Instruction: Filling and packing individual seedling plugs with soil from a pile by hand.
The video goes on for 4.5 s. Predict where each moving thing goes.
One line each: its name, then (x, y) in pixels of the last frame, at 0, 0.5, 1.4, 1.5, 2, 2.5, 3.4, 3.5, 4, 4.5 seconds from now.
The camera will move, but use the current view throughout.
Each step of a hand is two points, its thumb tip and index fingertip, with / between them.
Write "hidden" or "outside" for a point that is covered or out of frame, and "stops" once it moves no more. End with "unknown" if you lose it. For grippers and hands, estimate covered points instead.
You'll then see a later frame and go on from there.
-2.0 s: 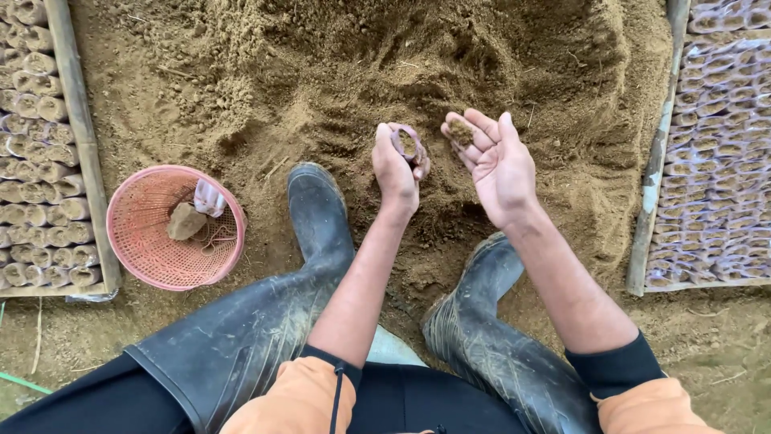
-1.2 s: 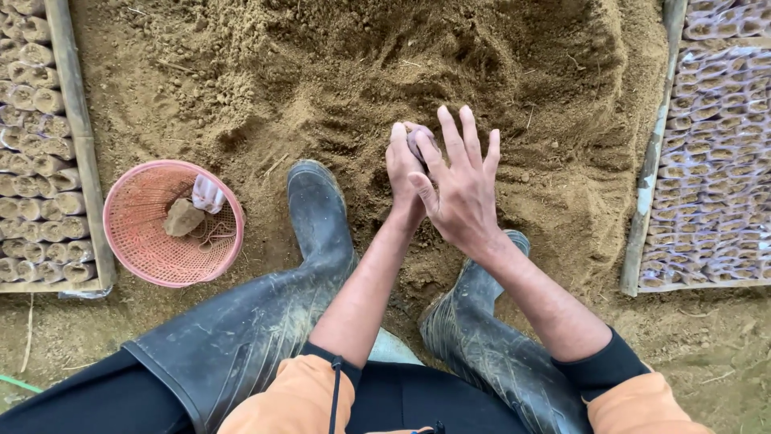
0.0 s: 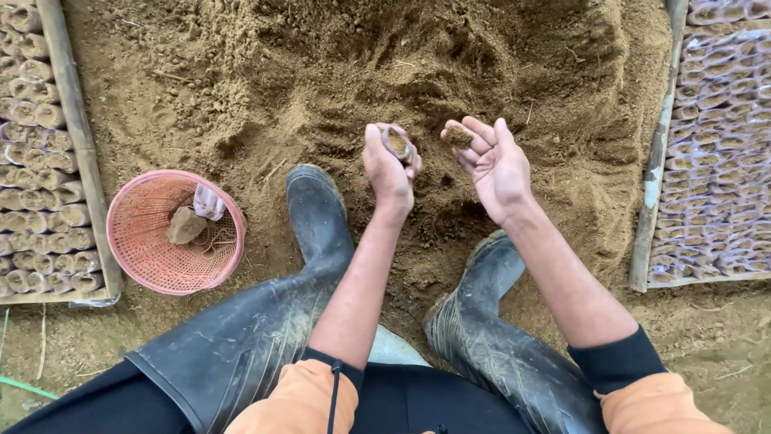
small plastic seedling bag with soil: (398, 143) (414, 142) (418, 142) (418, 145) (419, 140) (420, 141) (413, 140) stops
left hand: (372, 123)/(403, 129) (388, 123)/(422, 134) (399, 123)/(430, 137) (398, 124)/(431, 139) (392, 122)/(427, 138) (403, 120)/(434, 138) (382, 122)/(423, 134) (385, 122)/(425, 133) (398, 126)/(428, 134) (402, 120)/(418, 126)
right hand: (507, 121)/(468, 120) (456, 150)/(447, 104) (404, 178)/(420, 139) (401, 178)/(421, 141) (404, 175)/(419, 135) (403, 176)/(420, 140) (408, 173)/(417, 128) (409, 173)/(419, 127) (403, 172)/(417, 125) (392, 172)/(414, 127)

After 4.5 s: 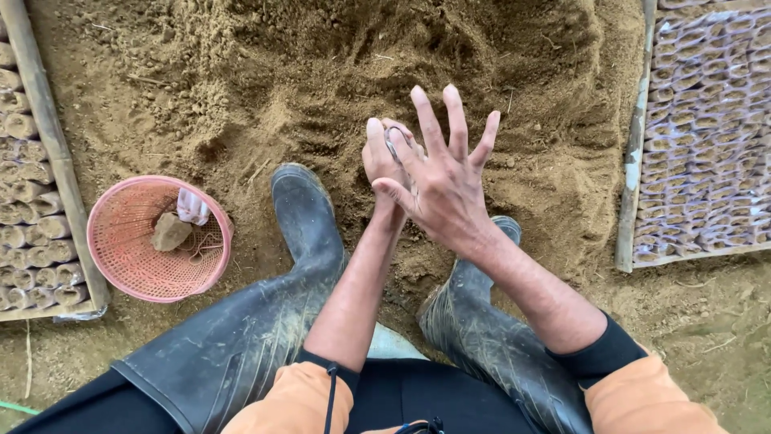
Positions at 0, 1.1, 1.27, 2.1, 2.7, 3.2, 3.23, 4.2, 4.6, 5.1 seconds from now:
left hand: (382, 118)/(399, 123) (369, 117)/(400, 131) (371, 117)/(399, 127) (371, 120)/(404, 130) (373, 121)/(406, 132) (351, 117)/(391, 126) (347, 117)/(389, 126) (348, 120)/(382, 135) (354, 115)/(392, 129) (363, 121)/(399, 134)
right hand: (375, 171)/(394, 124) (425, 143)/(405, 134) (428, 143)/(401, 132) (418, 143)/(390, 122) (415, 146)/(388, 119) (447, 134)/(431, 107) (446, 134)/(431, 113) (475, 110)/(442, 104) (424, 147)/(417, 94) (387, 167)/(389, 133)

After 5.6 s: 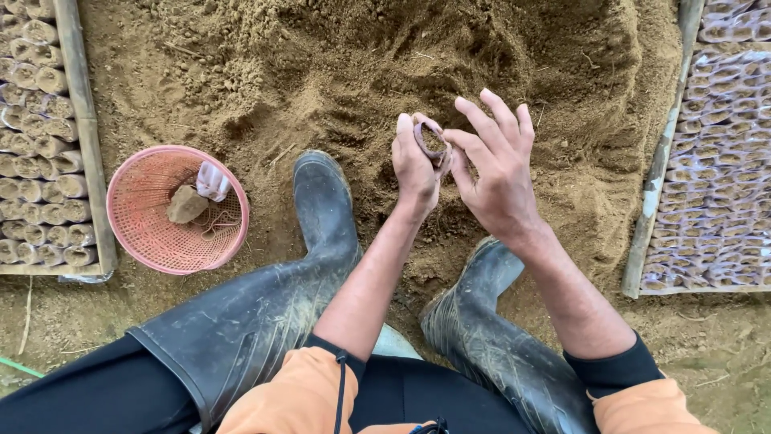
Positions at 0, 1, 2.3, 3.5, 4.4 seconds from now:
right hand: (456, 147)/(444, 138) (490, 138)/(487, 136) (470, 155)/(430, 127) (467, 144)/(435, 132) (478, 141)/(442, 127)

